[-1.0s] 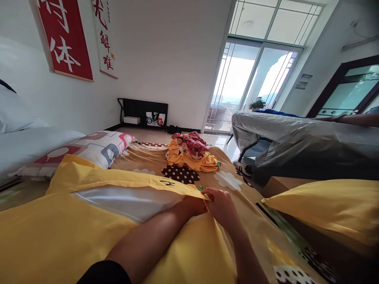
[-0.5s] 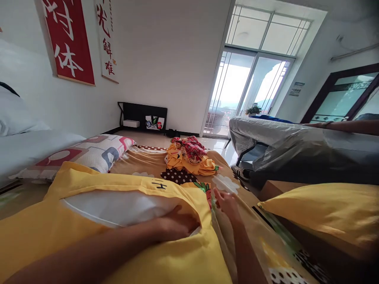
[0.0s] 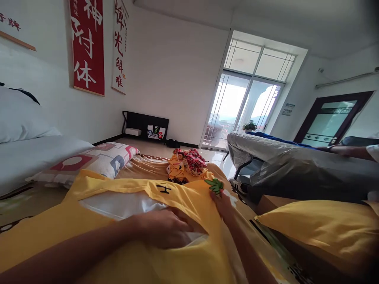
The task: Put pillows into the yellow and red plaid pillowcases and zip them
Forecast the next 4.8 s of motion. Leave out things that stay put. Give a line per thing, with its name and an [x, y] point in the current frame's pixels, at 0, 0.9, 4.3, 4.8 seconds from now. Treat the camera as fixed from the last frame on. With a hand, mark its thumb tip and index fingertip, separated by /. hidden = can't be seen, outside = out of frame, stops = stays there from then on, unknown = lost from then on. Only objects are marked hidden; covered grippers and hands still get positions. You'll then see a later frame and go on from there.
yellow pillowcase with white pillow inside: [136, 233] [104, 267] [115, 237] [118, 239]
left hand: [185, 243]/[198, 242] [42, 200]/[45, 206] unknown
right hand: [205, 191]/[205, 194] [217, 137]/[221, 145] [196, 219]/[196, 197] [194, 239]/[197, 222]

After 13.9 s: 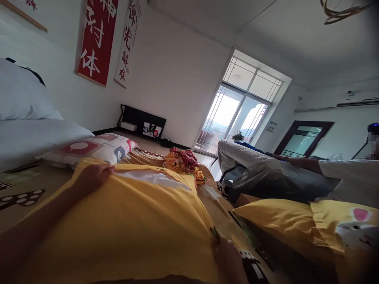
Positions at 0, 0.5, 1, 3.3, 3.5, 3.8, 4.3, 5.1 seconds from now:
yellow pillowcase with white pillow inside: [127, 221] [129, 221] [128, 223] [141, 221] [141, 221] [145, 224] [150, 223] [145, 232]
right hand: [218, 239]/[213, 232] [204, 201]/[200, 196] [171, 197]/[173, 204] [165, 203]/[163, 209] unknown

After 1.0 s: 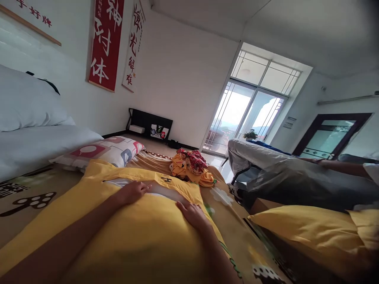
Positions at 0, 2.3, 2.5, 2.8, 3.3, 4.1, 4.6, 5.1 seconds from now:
yellow pillowcase with white pillow inside: [133, 229] [145, 229] [145, 228] [149, 232] [154, 233] [150, 240] [149, 237] [150, 235]
right hand: [178, 202]/[181, 209] [171, 209]/[170, 215] unknown

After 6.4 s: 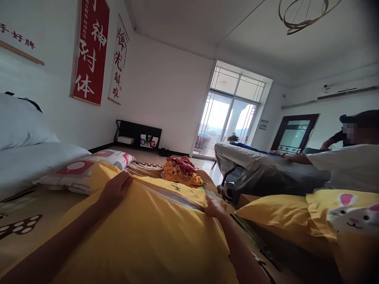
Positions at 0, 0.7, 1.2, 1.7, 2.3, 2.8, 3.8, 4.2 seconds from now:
yellow pillowcase with white pillow inside: [148, 233] [161, 219] [157, 216] [152, 219] [148, 214] [143, 213] stops
left hand: [132, 179]/[129, 185] [138, 175]/[138, 182] [138, 185]/[137, 193] [131, 188]/[132, 190] [126, 191]/[124, 193] [126, 189]/[124, 191] [128, 189]/[128, 192] [130, 188]/[126, 193]
right hand: [202, 208]/[204, 199] [218, 184]/[218, 177] [170, 200]/[169, 207] unknown

